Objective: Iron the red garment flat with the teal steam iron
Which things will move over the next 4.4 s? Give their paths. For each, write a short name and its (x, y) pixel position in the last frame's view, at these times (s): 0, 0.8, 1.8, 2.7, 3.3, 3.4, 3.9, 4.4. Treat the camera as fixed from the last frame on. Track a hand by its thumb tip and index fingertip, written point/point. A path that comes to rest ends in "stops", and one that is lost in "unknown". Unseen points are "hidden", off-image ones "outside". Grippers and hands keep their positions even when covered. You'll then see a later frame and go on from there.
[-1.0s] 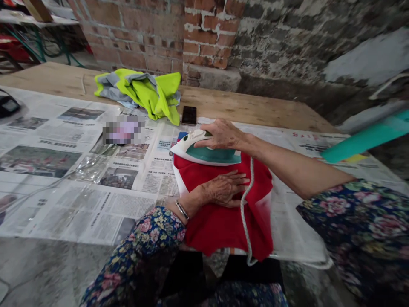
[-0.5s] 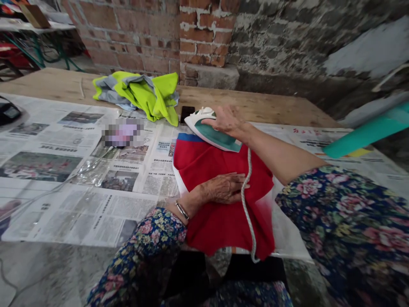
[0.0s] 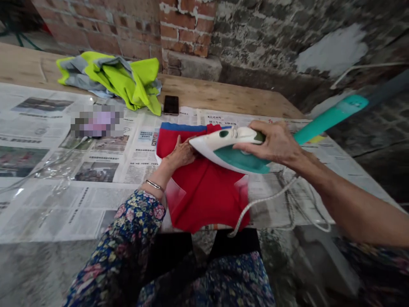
teal and white steam iron: (233, 149) (230, 208) (259, 178) (247, 141) (196, 135) (188, 132) (228, 133) (227, 164)
left hand: (197, 153)/(205, 149) (199, 150)/(207, 148) (201, 152)/(205, 148) (209, 163)/(216, 157) (225, 186)/(231, 174) (225, 187)/(231, 175) (212, 158)/(216, 160) (189, 144)/(201, 143)
right hand: (230, 144)/(240, 141) (239, 219)/(243, 206) (254, 168)/(264, 170) (239, 126)/(244, 126) (187, 131)/(190, 122) (177, 124)/(180, 116) (216, 121)/(226, 120) (220, 160)/(228, 155)

